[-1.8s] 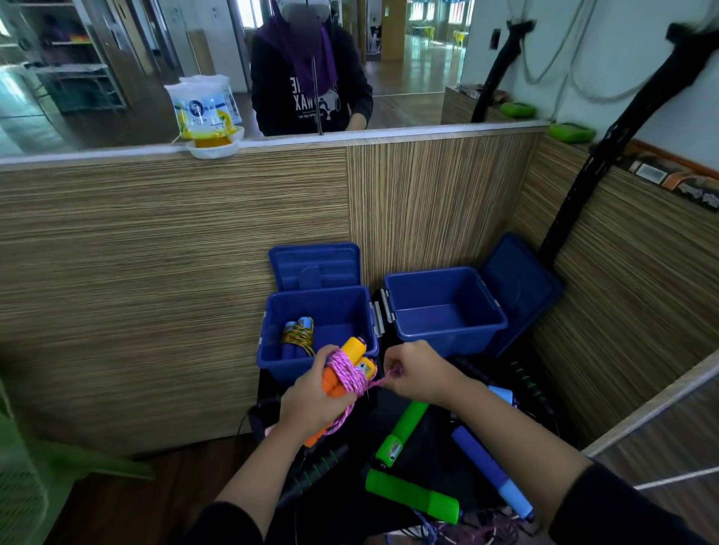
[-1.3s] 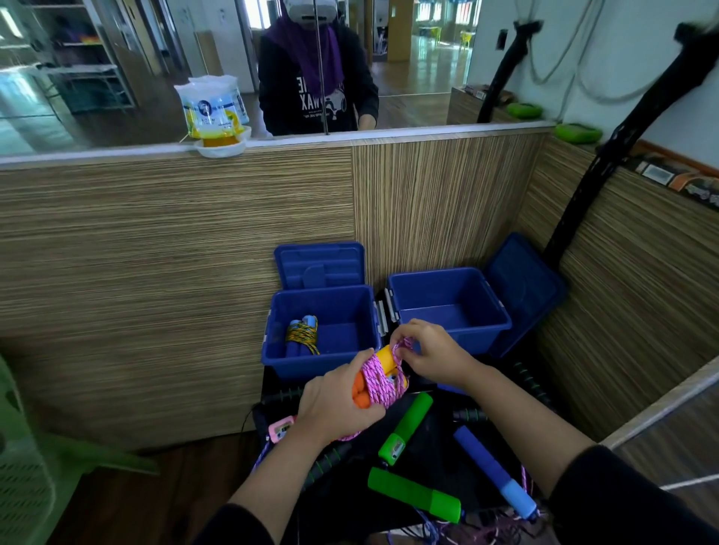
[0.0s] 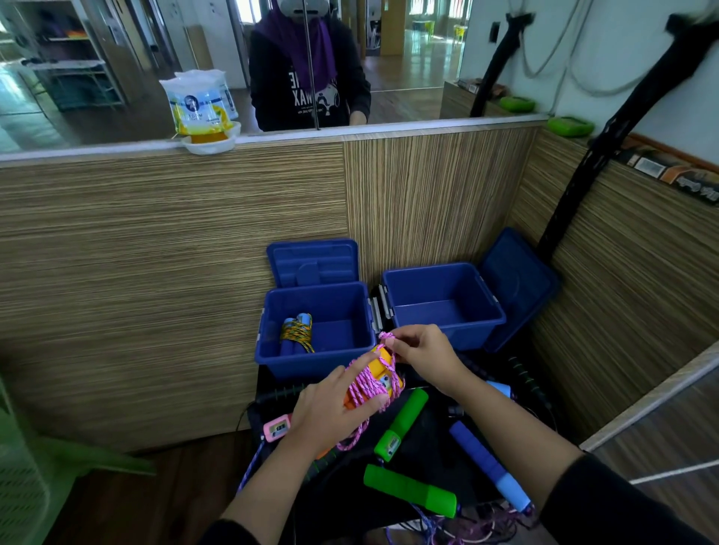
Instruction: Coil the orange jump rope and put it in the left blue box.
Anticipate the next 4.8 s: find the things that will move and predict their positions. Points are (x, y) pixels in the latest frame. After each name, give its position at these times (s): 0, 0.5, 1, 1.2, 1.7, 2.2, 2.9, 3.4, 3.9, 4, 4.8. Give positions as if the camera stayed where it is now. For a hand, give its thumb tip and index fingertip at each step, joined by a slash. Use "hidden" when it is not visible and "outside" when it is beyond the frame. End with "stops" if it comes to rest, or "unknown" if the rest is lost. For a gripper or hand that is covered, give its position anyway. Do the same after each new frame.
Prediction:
orange jump rope with pink cord: (373, 384) (372, 389) (375, 395) (379, 397) (359, 379) (353, 381) (356, 367) (351, 361) (356, 357) (354, 357) (328, 330)
left hand: (386, 393)/(376, 347) (386, 405)/(379, 356) (384, 416)/(379, 363) (390, 418)/(387, 361) (377, 378)/(356, 347) (365, 363)/(349, 359) (348, 340)/(339, 348) (338, 332)/(336, 340) (344, 332)/(340, 338) (340, 332)/(337, 336) (290, 338)/(287, 328)
right hand: (387, 340)/(382, 344) (387, 345)/(381, 354) (389, 355)/(385, 354) (384, 358)/(376, 357) (377, 358)/(379, 354) (368, 363)/(366, 345) (352, 379)/(366, 324) (349, 411)/(361, 333) (356, 404)/(365, 328) (354, 403)/(360, 327) (325, 339)/(328, 312)

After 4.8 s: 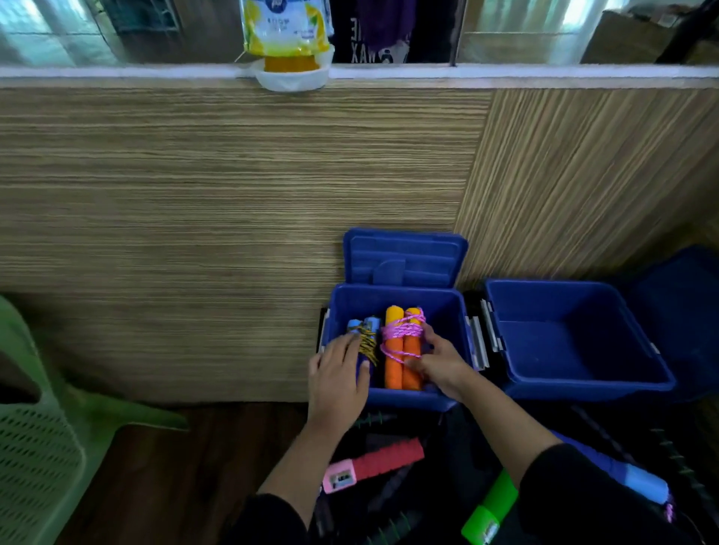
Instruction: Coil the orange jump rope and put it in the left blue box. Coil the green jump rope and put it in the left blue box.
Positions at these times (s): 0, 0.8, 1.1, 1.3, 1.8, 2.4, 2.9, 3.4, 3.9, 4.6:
green jump rope with blue cord: (491, 509) (491, 509) (491, 509) (491, 509) (489, 530) (492, 506) (493, 508) (497, 536) outside (486, 410)
left hand: (364, 361)/(358, 343) (380, 380)/(376, 366) (418, 435)/(414, 404) (476, 492)/(473, 458) (485, 532)/(490, 483) outside/(480, 509) outside/(504, 533) outside/(520, 510) outside/(533, 529) (563, 441)/(530, 376)
right hand: (406, 366)/(409, 326) (422, 364)/(426, 361) (482, 384)/(472, 369) (520, 457)/(509, 440) outside outside outside outside/(530, 515) outside/(544, 534) (537, 458)/(522, 460)

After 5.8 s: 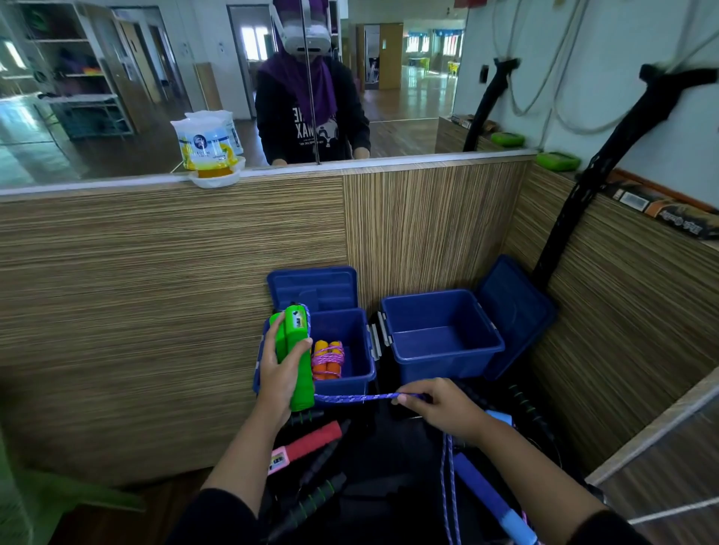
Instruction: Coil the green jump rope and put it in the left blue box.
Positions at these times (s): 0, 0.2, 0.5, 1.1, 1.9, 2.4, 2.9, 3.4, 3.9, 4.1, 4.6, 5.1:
green jump rope with blue cord: (295, 355) (313, 365) (317, 377) (396, 394) (365, 411) (328, 343) (367, 413) (317, 338) (323, 359) (331, 369) (339, 375) (340, 373)
left hand: (310, 339)/(288, 312) (333, 362)/(318, 325) (342, 387)/(340, 343) (420, 431)/(401, 365) (383, 438)/(377, 390) (345, 353)/(322, 313) (388, 445)/(374, 390) (333, 344)/(301, 306) (346, 370)/(308, 321) (356, 382)/(326, 327) (362, 386)/(338, 341) (357, 375)/(335, 345)
right hand: (399, 397)/(392, 403) (399, 395)/(399, 403) (419, 367)/(429, 376) (387, 350)/(382, 356) (384, 365)/(380, 366) (363, 373)/(358, 387) (373, 349)/(374, 359) (366, 370)/(358, 390) (379, 363)/(381, 377) (377, 349)/(369, 322) (380, 352)/(380, 354) (370, 370)/(368, 372)

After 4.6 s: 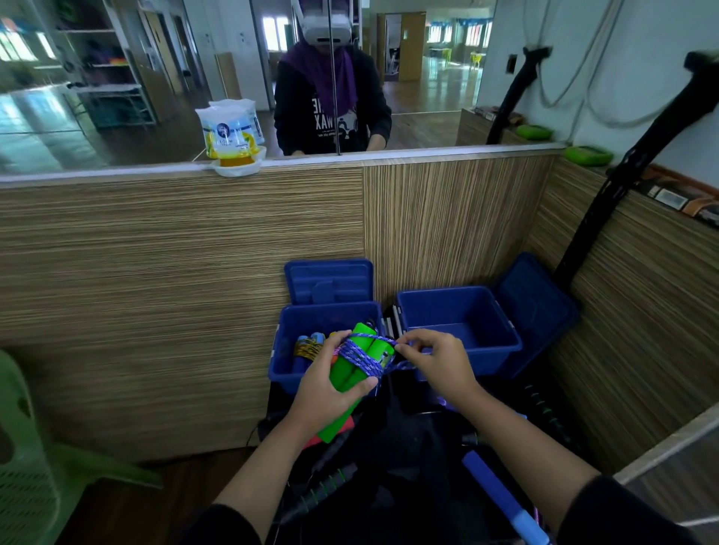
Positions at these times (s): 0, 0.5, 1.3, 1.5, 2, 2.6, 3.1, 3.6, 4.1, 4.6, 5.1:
green jump rope with blue cord: (355, 366) (356, 365) (373, 408) (381, 393) (324, 358) (380, 396) (385, 397) (385, 409) (380, 405) (379, 406) (376, 399)
left hand: (378, 379)/(355, 333) (373, 367)/(352, 337) (388, 431)/(381, 379) (395, 417)/(375, 352) (338, 365)/(316, 324) (394, 411)/(382, 355) (404, 421)/(389, 358) (405, 435)/(397, 369) (398, 434)/(388, 376) (398, 437)/(382, 378) (395, 428)/(374, 372)
right hand: (397, 346)/(396, 347) (386, 363)/(384, 365) (381, 364)/(376, 363) (386, 349)/(379, 348) (385, 375)/(387, 386) (395, 358)/(386, 339) (389, 358)/(389, 352) (382, 365)/(387, 357) (393, 351)/(390, 355) (402, 368)/(389, 368) (411, 372)/(402, 368)

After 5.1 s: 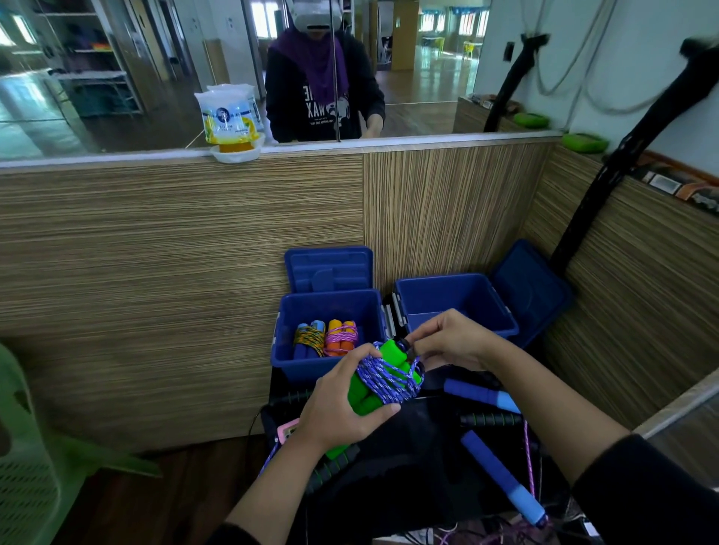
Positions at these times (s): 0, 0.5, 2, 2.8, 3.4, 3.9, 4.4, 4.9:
green jump rope with blue cord: (381, 380) (370, 370) (361, 342) (350, 331) (333, 323) (308, 332) stops
left hand: (400, 406)/(380, 354) (390, 381)/(364, 340) (350, 317)/(345, 307) (345, 314)/(340, 302) (293, 325)/(295, 319) (282, 339)/(282, 326) (294, 348)/(293, 337) (325, 421)/(331, 399)
right hand: (414, 354)/(405, 350) (408, 354)/(397, 348) (358, 365)/(378, 316) (348, 368)/(355, 321) (321, 333)/(343, 302) (302, 337)/(322, 317) (307, 346)/(323, 326) (349, 382)/(369, 352)

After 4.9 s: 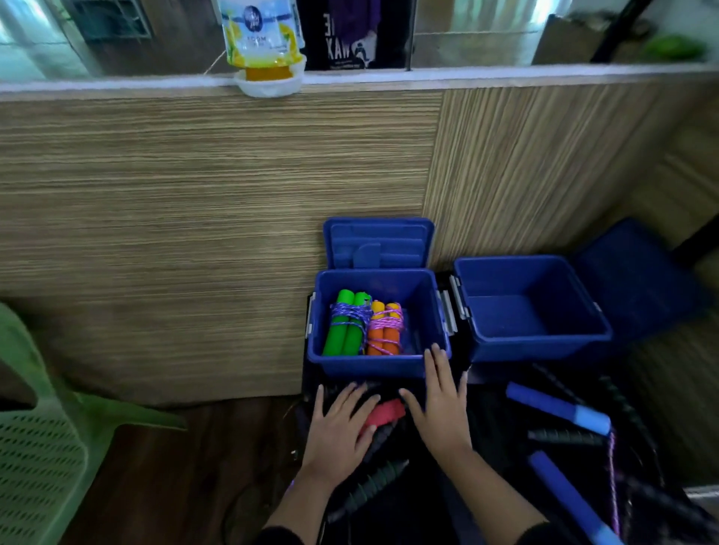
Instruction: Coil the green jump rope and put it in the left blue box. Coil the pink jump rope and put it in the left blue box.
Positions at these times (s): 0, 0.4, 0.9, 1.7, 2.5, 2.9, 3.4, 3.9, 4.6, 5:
pink jump rope with blue cord: (383, 414) (378, 414) (318, 514) outside outside outside outside outside (502, 479) (505, 491)
left hand: (372, 431)/(377, 402) (363, 432)/(371, 404) (320, 510)/(312, 471) outside outside/(389, 537) outside outside (485, 492)/(457, 471) (487, 488)/(463, 466) (495, 526)/(481, 484)
right hand: (403, 388)/(426, 352) (417, 459)/(444, 424) (433, 511)/(448, 464) outside outside outside outside (496, 519)/(498, 495) (497, 516)/(489, 450) (504, 539)/(497, 463)

